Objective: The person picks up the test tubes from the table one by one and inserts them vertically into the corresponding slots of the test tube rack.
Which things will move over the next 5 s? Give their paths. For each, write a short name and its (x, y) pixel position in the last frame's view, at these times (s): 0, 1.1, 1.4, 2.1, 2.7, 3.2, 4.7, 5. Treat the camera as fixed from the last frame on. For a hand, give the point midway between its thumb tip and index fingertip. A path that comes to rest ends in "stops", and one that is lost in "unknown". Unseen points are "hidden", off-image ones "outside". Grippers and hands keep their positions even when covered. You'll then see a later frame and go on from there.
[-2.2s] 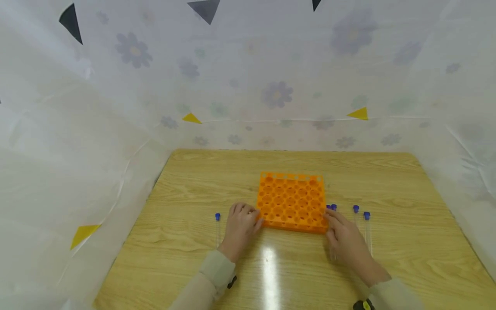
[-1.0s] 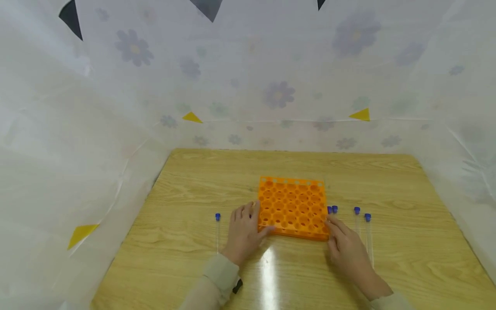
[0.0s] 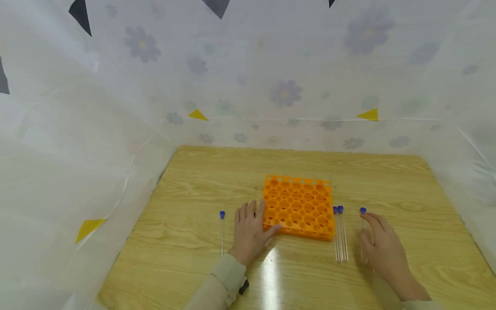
clear test tube with blue cap: hidden (376, 240) (377, 240) (381, 237) (374, 226) (365, 220) (338, 219) (336, 220)
right hand: (364, 223) (380, 233) (381, 235) (385, 228) (376, 218) (365, 213) (339, 226) (337, 226)

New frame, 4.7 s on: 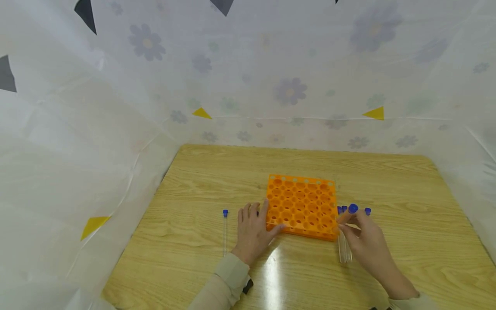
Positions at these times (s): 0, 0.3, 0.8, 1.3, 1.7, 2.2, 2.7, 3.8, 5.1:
clear test tube with blue cap: (368, 215) (368, 215) (368, 215) (368, 215) (368, 215) (368, 215) (368, 215) (369, 233) (371, 217)
right hand: (343, 226) (341, 227) (339, 228) (338, 229) (347, 225) (364, 221) (370, 227) (371, 233) (369, 217)

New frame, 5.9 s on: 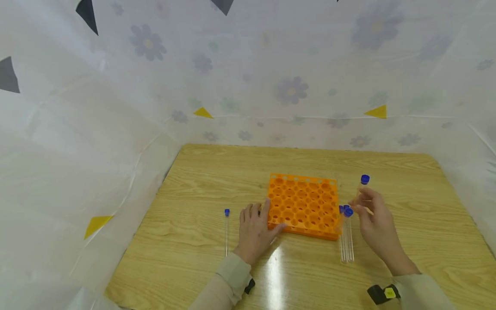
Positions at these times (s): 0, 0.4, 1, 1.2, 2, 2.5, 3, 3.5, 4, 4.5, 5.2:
clear test tube with blue cap: (356, 201) (348, 199) (343, 203) (341, 204) (338, 208) stops
right hand: (359, 198) (351, 202) (345, 207) (344, 208) (342, 212) (343, 212) (348, 209) (354, 215) (352, 223) stops

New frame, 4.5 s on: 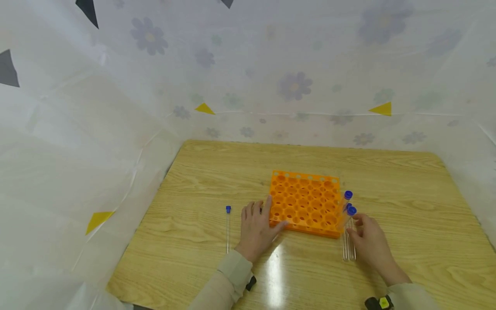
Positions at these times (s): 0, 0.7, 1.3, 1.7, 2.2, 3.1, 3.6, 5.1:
clear test tube with blue cap: (352, 233) (354, 233) (355, 232) (355, 230) (356, 227) (357, 203) (349, 189) (339, 194)
right hand: (353, 223) (355, 224) (356, 227) (356, 226) (358, 220) (360, 194) (355, 186) (345, 193)

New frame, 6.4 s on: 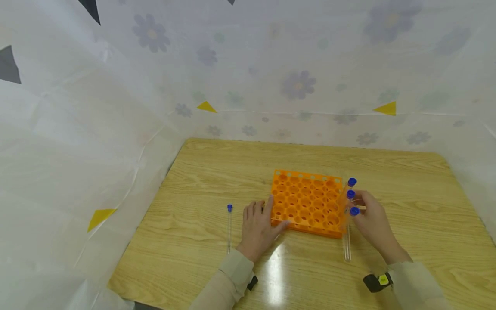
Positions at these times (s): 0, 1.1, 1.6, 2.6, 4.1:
clear test tube with blue cap: (347, 234) (347, 234) (350, 235) (352, 236) (354, 190)
right hand: (351, 199) (352, 223) (352, 228) (353, 229) (358, 177)

